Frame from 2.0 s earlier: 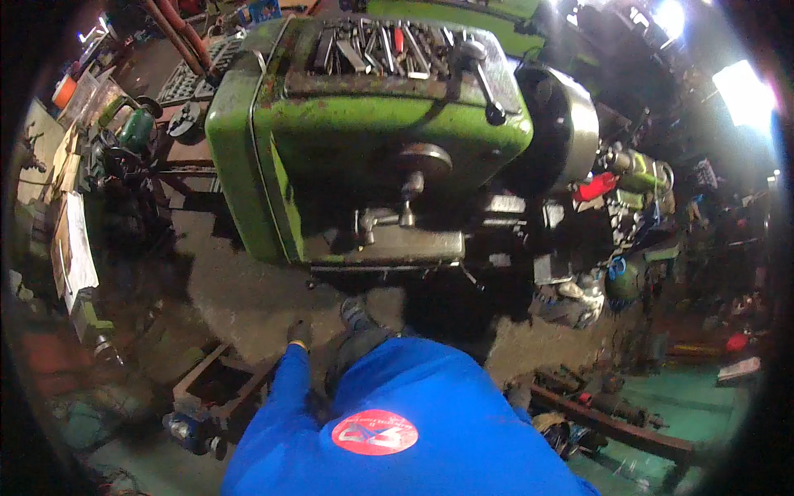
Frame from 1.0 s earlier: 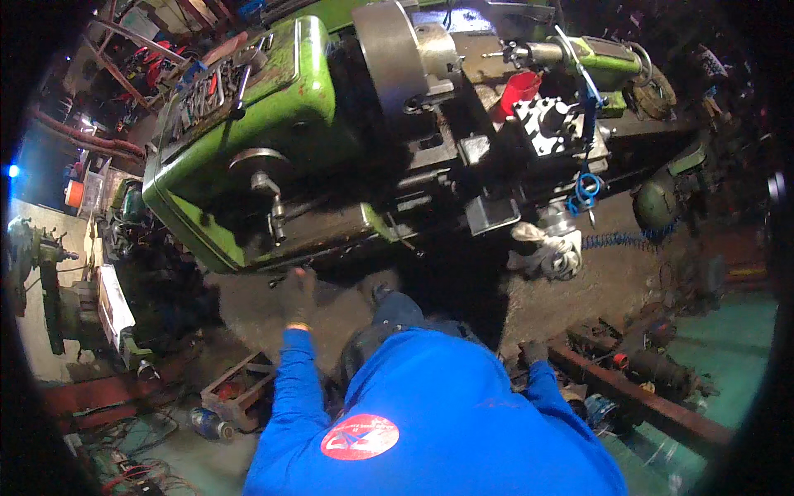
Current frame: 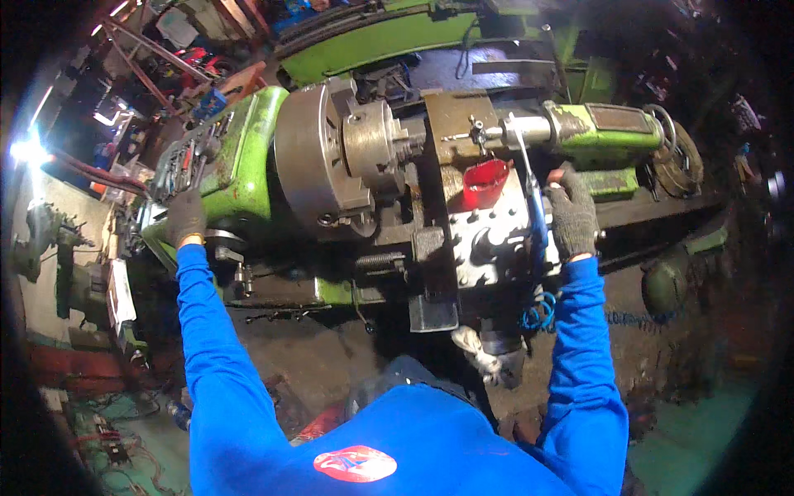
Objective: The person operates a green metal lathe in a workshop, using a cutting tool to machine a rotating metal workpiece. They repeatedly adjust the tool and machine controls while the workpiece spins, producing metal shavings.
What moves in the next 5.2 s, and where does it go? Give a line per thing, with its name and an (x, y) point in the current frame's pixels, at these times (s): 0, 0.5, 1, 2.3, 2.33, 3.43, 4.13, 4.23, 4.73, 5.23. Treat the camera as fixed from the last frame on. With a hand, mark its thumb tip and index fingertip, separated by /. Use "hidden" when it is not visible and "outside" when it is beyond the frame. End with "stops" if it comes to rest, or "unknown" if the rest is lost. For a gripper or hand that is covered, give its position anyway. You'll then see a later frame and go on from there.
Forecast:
red-handled oil brush: hidden hidden (496, 163) (496, 163) (494, 159) (488, 160) (480, 156) (480, 157) (482, 156) (512, 160)
long metal lever with black ball knob: (195, 177) (214, 170) stops
left hand: (200, 182)/(195, 187) (263, 214)/(242, 218) (365, 311)/(374, 318) (252, 170)/(246, 147) (250, 174)/(245, 150) (226, 179)/(224, 157) (218, 189)/(210, 163) (215, 189)/(207, 164) (220, 191)/(211, 167) (247, 174)/(240, 152)
right hand: (559, 183)/(563, 172) (555, 185)/(557, 176) (572, 189)/(572, 190) (512, 173)/(503, 156) (516, 173)/(506, 154) (511, 182)/(494, 163) (507, 179)/(496, 172) (503, 180)/(493, 172) (507, 177)/(492, 163) (547, 165)/(543, 157)

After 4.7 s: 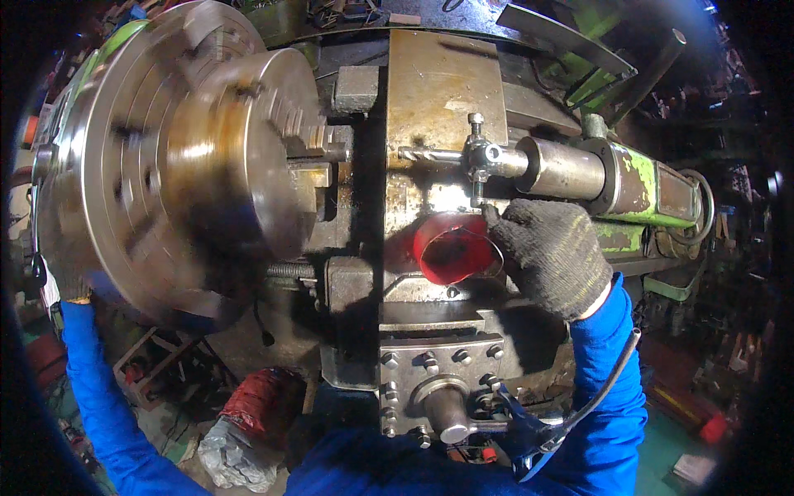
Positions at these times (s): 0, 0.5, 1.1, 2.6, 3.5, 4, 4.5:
red-handled oil brush: (481, 232) (530, 241) (515, 178) (437, 164) (456, 101) (441, 113) (405, 87)
left hand: (68, 213)/(52, 184) (87, 190)/(70, 161) (86, 175)/(69, 151) stops
right hand: (505, 256)/(488, 224) (573, 247)/(570, 226) (587, 193)/(579, 150) (521, 156)/(495, 107) (481, 75)/(482, 74) (453, 95)/(456, 96) (470, 60)/(458, 51)

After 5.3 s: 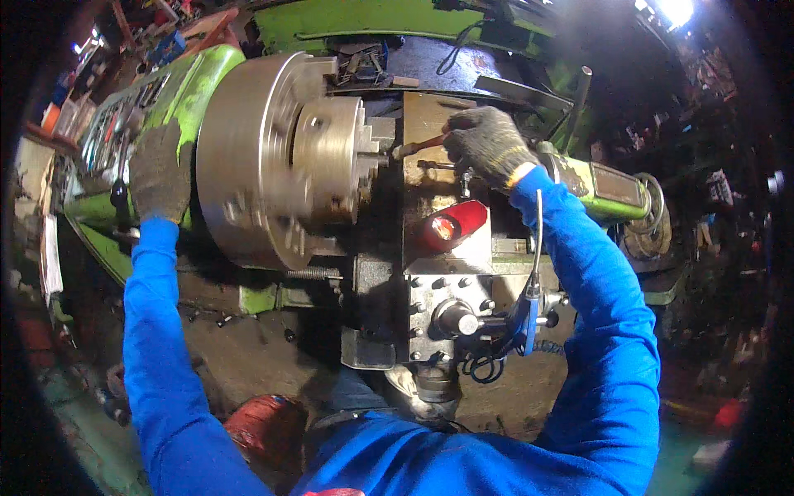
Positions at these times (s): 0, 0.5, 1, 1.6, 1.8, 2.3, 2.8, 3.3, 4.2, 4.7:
red-handled oil brush: (424, 145) (415, 155) (417, 149) (417, 141) (412, 149) (411, 147) (411, 156) (412, 144) (412, 152) (523, 170)
right hand: (449, 146)/(446, 140) (439, 165)/(437, 158) (438, 160)/(436, 152) (440, 145)/(439, 145) (434, 155)/(434, 149) (436, 152)/(431, 144) (442, 154)/(440, 147) (437, 145)/(436, 139) (441, 153)/(438, 145) (554, 164)/(552, 146)

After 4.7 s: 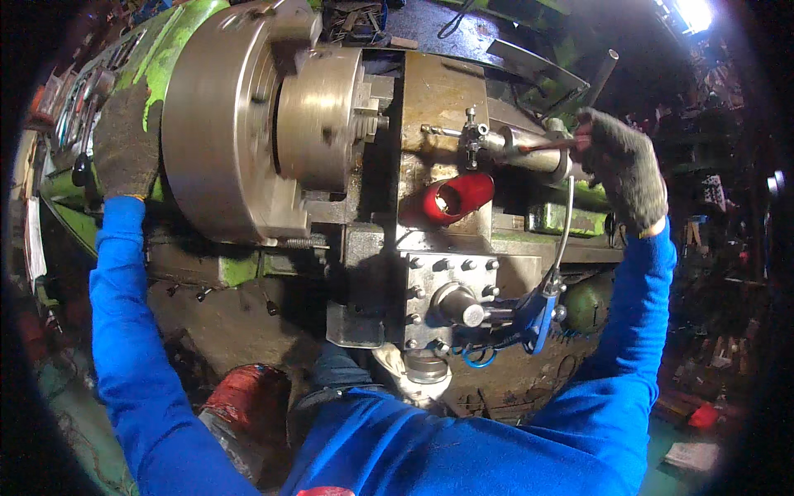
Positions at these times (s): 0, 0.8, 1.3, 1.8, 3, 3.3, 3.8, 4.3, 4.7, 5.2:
red-handled oil brush: (543, 146) (481, 187) (480, 189) (515, 186) (419, 113) (419, 117) (420, 106) (430, 113) (449, 117) (460, 121)
left hand: (153, 103)/(144, 81) (125, 121)/(131, 87) (124, 120)/(132, 85) (143, 112)/(137, 91) (154, 104)/(141, 81) stops
right hand: (579, 146)/(577, 126) (491, 192)/(484, 178) (489, 194)/(481, 180) (532, 186)/(528, 170) (445, 111)/(440, 109) (444, 125)/(443, 116) (456, 98)/(446, 101) (462, 114)/(455, 106) (471, 128)/(472, 105) (497, 129)/(490, 99)

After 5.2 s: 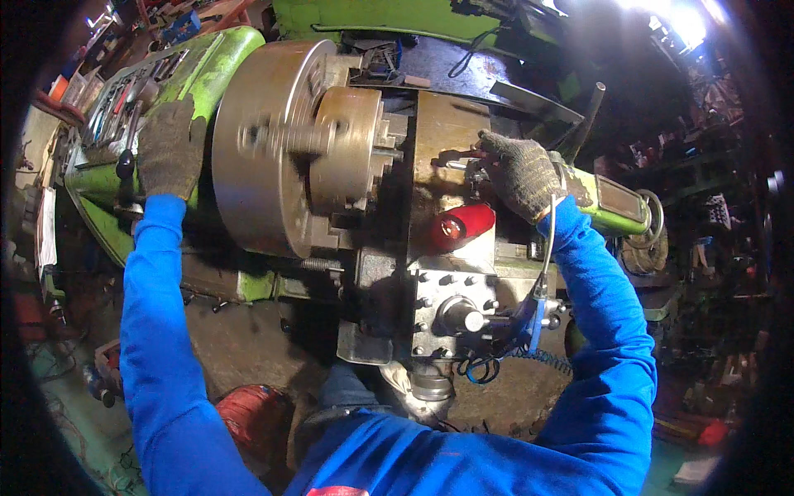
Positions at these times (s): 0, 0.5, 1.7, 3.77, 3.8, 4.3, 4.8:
red-handled oil brush: (462, 155) (500, 201) hidden hidden hidden hidden hidden
metal tailstock handwheel: (649, 218) (649, 218) (660, 232) (624, 207) (624, 207) (631, 203) (645, 215)
left hand: (195, 120)/(186, 97) (197, 132)/(182, 109) (345, 262)/(347, 247) (479, 394)/(443, 401) (480, 392)/(443, 400) (429, 298)/(377, 285) (451, 212)/(454, 193)
right hand: (493, 160)/(487, 135) (535, 194)/(535, 180) (667, 243)/(667, 237) (625, 249)/(629, 239) (626, 247)/(631, 237) (638, 198)/(639, 200) (647, 207)/(637, 200)

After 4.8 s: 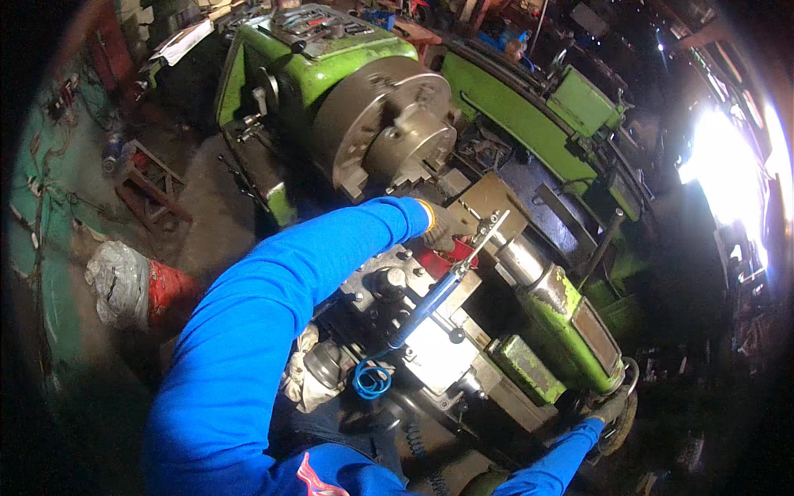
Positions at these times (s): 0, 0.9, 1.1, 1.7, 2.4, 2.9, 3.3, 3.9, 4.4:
metal tailstock handwheel: (619, 387) (614, 376) (612, 373) (609, 373) (599, 369) (615, 375) stops
left hand: (446, 245)/(459, 239) (378, 263)/(379, 238) (379, 262)/(374, 234) (379, 257)/(369, 238) (352, 242)/(351, 231) (368, 257)/(367, 245) stops
right hand: (624, 375)/(619, 366) (624, 375)/(615, 371) (624, 370)/(614, 366) (621, 388)/(618, 381) (599, 382)/(604, 382) (632, 367)/(630, 351) (626, 371)/(620, 358) stops

